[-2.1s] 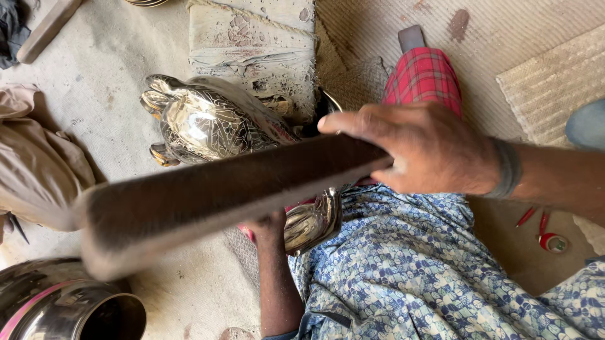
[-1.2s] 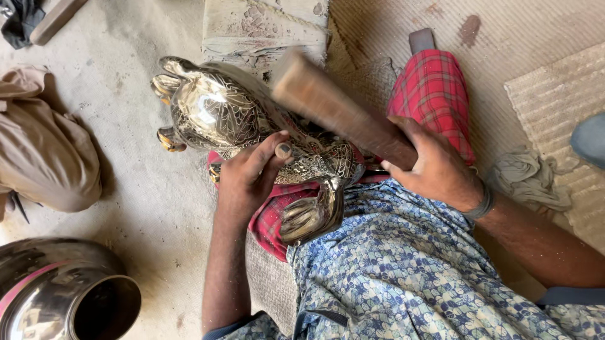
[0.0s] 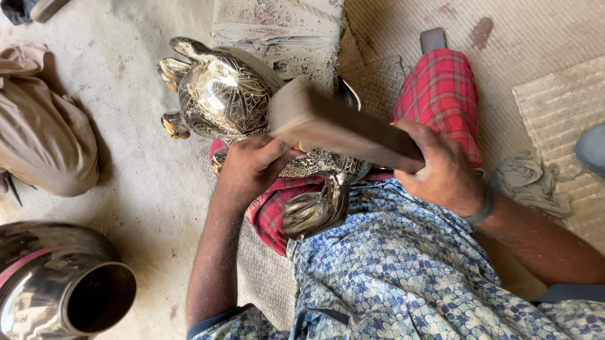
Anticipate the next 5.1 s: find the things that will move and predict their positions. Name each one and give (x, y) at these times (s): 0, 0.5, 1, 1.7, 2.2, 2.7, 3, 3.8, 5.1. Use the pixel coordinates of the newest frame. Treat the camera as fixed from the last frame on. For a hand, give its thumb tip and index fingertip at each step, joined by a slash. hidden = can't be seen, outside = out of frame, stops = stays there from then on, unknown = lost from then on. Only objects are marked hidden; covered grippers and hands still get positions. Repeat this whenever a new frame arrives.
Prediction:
dark wooden mallet bar: (350, 130) (342, 135) (389, 89) (358, 115) (336, 130) (344, 117) (368, 98) (370, 106) (378, 101)
left hand: (295, 160)/(300, 147) (295, 158)/(299, 145) (299, 157)/(300, 134) (299, 155)/(300, 133) (297, 156)/(305, 127) (291, 162)/(303, 141) (289, 160)/(304, 132) (289, 164)/(304, 139) (295, 169)/(312, 136)
right hand: (395, 167)/(395, 123) (396, 155)/(397, 119) (390, 147)/(394, 124) (402, 157)/(403, 110) (392, 146)/(397, 99) (392, 144)/(393, 124) (393, 151)/(395, 108) (397, 164)/(399, 118) (388, 162)/(394, 130)

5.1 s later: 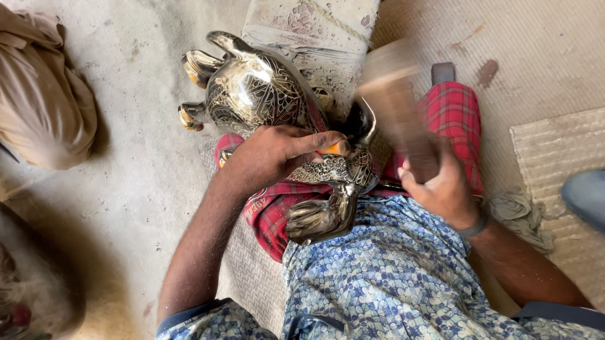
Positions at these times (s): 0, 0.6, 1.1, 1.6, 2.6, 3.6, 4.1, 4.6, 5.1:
dark wooden mallet bar: (402, 111) (433, 124) (359, 134) (377, 126) (378, 145) (329, 158) (341, 145) (314, 170) (343, 151)
small orange-handled chisel: (335, 147) (333, 147) (324, 149) (327, 148) (316, 150) hidden hidden hidden hidden
left hand: (314, 163)/(340, 133) (310, 162)/(334, 140) (314, 164)/(332, 140) (310, 165)/(328, 141) (298, 160)/(319, 143) (295, 159)/(288, 152) (292, 159)/(289, 151) (291, 158)/(294, 147) (297, 155)/(300, 146)
right hand: (401, 172)/(413, 142) (403, 167)/(417, 135) (397, 166)/(404, 147) (400, 168)/(407, 146) (403, 177)/(413, 142) (417, 131)/(389, 109) (413, 123)/(399, 103) (415, 135)/(398, 116) (421, 141)/(405, 123)

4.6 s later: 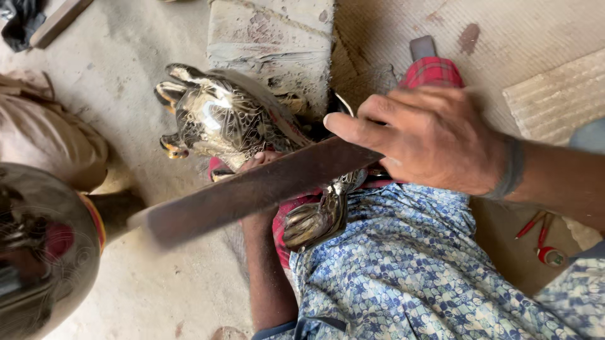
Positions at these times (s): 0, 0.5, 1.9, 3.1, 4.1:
dark wooden mallet bar: (269, 185) (304, 158) (372, 92) (423, 156) (432, 200)
small orange-handled chisel: hidden hidden (280, 145) (160, 188) hidden
left hand: (277, 169)/(277, 157) (274, 167)/(273, 159) (292, 150)/(279, 127) (171, 191)/(152, 184) (200, 160)/(195, 149)
right hand: (365, 128)/(335, 116) (381, 130)/(356, 117) (402, 117)/(399, 83) (448, 189)/(441, 152) (459, 230)/(455, 193)

